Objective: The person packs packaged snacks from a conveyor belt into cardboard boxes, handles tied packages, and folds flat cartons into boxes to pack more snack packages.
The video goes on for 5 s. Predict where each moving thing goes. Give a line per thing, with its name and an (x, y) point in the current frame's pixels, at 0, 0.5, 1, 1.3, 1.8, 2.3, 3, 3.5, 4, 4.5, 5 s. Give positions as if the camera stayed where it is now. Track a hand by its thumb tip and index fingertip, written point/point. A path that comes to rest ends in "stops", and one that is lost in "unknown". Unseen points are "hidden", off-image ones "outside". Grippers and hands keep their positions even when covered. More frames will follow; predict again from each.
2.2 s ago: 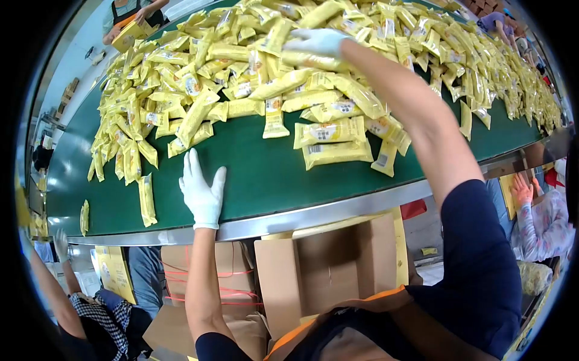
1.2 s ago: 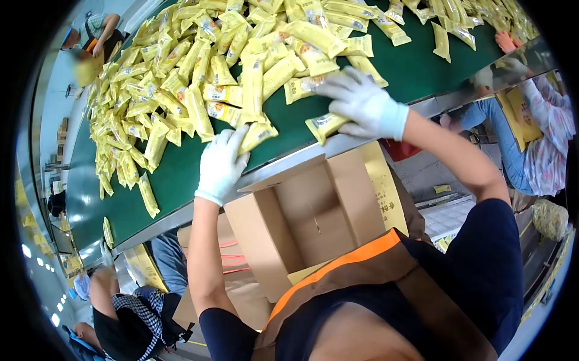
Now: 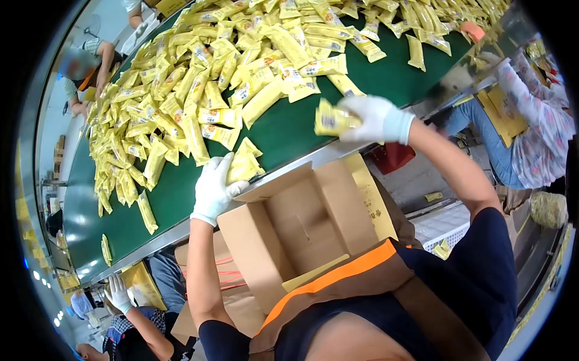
bunch of yellow snack packets: (242, 165) (245, 145) (218, 153) (221, 153) (215, 164) (223, 147) (176, 199) (285, 226) (316, 207) (298, 200) (298, 202)
bunch of yellow snack packets: (337, 119) (328, 94) (372, 56) (353, 51) (372, 69) (362, 101) (317, 231) (307, 250) (319, 257) (321, 252) (318, 244)
left hand: (247, 184)/(231, 153) (250, 164)/(237, 131) (230, 166)/(205, 143) (235, 168)/(208, 146) (228, 175)/(193, 143) (234, 166)/(205, 134) (179, 234)/(178, 189) (290, 261)/(288, 194) (311, 231)/(306, 181) (312, 224)/(315, 201) (216, 139)/(219, 120)
right hand: (343, 140)/(339, 110) (327, 109)/(333, 84) (375, 76)/(383, 48) (355, 66)/(357, 32) (370, 90)/(360, 62) (368, 127)/(358, 88) (334, 261)/(271, 217) (311, 254)/(285, 244) (324, 268)/(309, 262) (324, 282)/(314, 283) (257, 128)/(233, 92)

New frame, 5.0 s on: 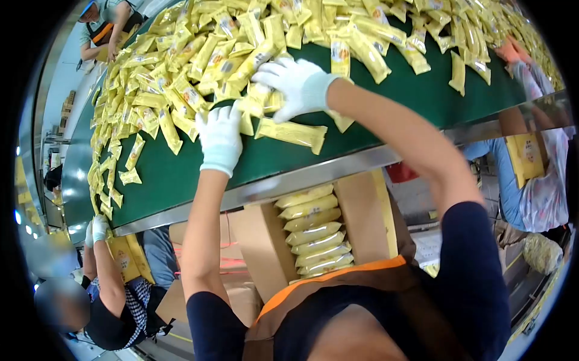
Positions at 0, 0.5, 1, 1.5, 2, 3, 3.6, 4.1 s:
bunch of yellow snack packets: (237, 119) (310, 131) (306, 136) (261, 140) (264, 155) (288, 127) (295, 87) (305, 101)
bunch of yellow snack packets: (270, 95) (352, 98) (323, 102) (372, 60) (371, 95) (364, 104) (364, 109) (337, 69)
left hand: (230, 124)/(236, 103) (301, 152)/(309, 124) (297, 153)/(303, 126) (262, 153)/(249, 127) (270, 180)/(263, 141) (291, 157)/(284, 107) (308, 104)/(289, 58) (319, 130)/(295, 71)
right hand: (279, 121)/(257, 76) (366, 117)/(375, 85) (334, 111)/(350, 108) (372, 65)/(374, 62) (383, 118)/(385, 84) (381, 131)/(382, 92) (380, 131)/(383, 95) (344, 93)/(353, 58)

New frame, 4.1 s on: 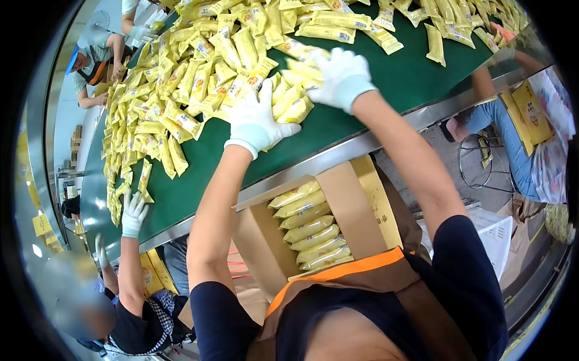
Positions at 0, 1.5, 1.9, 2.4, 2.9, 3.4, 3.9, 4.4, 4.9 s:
yellow cardboard snack box: (309, 227) (309, 227) (309, 227) (309, 227) (309, 227) (309, 227) (309, 227) (306, 225) (52, 253)
bunch of yellow snack packets: (285, 104) (296, 209) (298, 208) (298, 208) (298, 208) (298, 208) hidden hidden hidden
bunch of yellow snack packets: (308, 68) (320, 247) (320, 247) (320, 247) (320, 247) hidden hidden hidden hidden
bunch of yellow snack packets: hidden hidden (236, 91) (228, 132) (223, 131) (226, 199) (288, 228) (290, 238) hidden
bunch of yellow snack packets: hidden hidden hidden (313, 80) (286, 123) (306, 259) (315, 274) (317, 263) hidden
left hand: (296, 130)/(264, 79) (308, 254)/(329, 229) (238, 102)/(223, 84) (218, 154)/(204, 127) (227, 152)/(214, 133) (240, 237)/(221, 192) (313, 260)/(295, 230) (309, 258)/(304, 232) (251, 233)/(250, 219)
right hand: (314, 90)/(317, 54) (298, 207)/(279, 190) (259, 95)/(254, 70) (341, 85)/(315, 65) (305, 134)/(299, 124) (307, 263)/(290, 256) (330, 287)/(310, 283) (339, 224)/(330, 218) unknown

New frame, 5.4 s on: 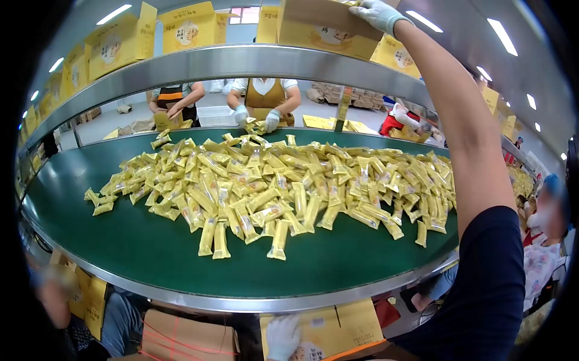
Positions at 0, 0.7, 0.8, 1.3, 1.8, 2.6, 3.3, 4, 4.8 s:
yellow cardboard snack box: (324, 334) (321, 341) (322, 343) (343, 346) (348, 349) (365, 348) (345, 345) (351, 330) (348, 335)
left hand: (299, 330)/(298, 317) (280, 343)/(267, 331) (281, 342)/(266, 332) (291, 353)/(268, 330) (314, 344)/(294, 320) outside/(414, 352) (351, 340)/(343, 321) (354, 336)/(350, 314) (243, 268)/(227, 249)
right hand: (352, 11)/(357, 9) (373, 306)/(365, 295) (376, 314)/(382, 297) (417, 313)/(431, 286) (413, 311)/(420, 308) (409, 326)/(411, 315) (400, 324)/(382, 324) (376, 360)/(369, 346) (403, 234)/(402, 239)

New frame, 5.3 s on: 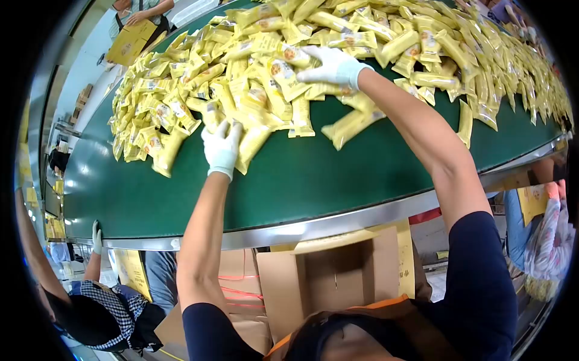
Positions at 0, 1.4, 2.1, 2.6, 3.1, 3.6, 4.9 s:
bunch of yellow snack packets: (222, 117) (324, 149) (300, 187) (296, 194) (236, 179) (257, 188) (285, 185)
bunch of yellow snack packets: hidden (411, 137) (380, 156) (409, 163) (401, 114) (409, 130) (420, 141)
left hand: (240, 132)/(226, 124) (320, 169)/(321, 125) (296, 207)/(297, 170) (291, 211)/(290, 183) (250, 179)/(233, 158) (270, 210)/(250, 176) (295, 216)/(276, 165)
right hand: (302, 79)/(307, 49) (426, 140)/(429, 139) (405, 172)/(393, 139) (420, 192)/(417, 152) (402, 105)/(390, 101) (409, 161)/(417, 119) (427, 172)/(434, 131)

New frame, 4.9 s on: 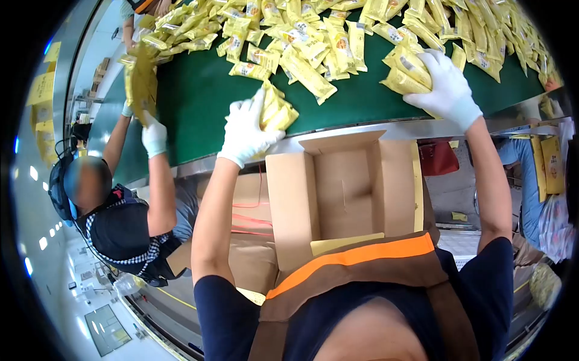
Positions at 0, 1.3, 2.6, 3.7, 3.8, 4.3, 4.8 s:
bunch of yellow snack packets: (274, 110) (360, 172) (359, 167) stops
bunch of yellow snack packets: (409, 74) (341, 225) (363, 212) stops
bunch of yellow snack packets: hidden hidden (284, 91) (287, 87) (287, 88) (291, 104) (307, 111)
bunch of yellow snack packets: hidden hidden (341, 57) (376, 80) (358, 83) (377, 90) (380, 100)
left hand: (279, 135)/(262, 90) (351, 200)/(372, 155) (287, 114)/(282, 83) (291, 104)/(273, 80) (290, 107)/(274, 81) (288, 116)/(278, 98) (308, 126)/(289, 91)
right hand: (410, 98)/(416, 60) (347, 239)/(327, 218) (357, 66)/(333, 42) (375, 85)/(380, 65) (366, 95)/(365, 73) (384, 105)/(386, 80) (395, 119)/(391, 91)

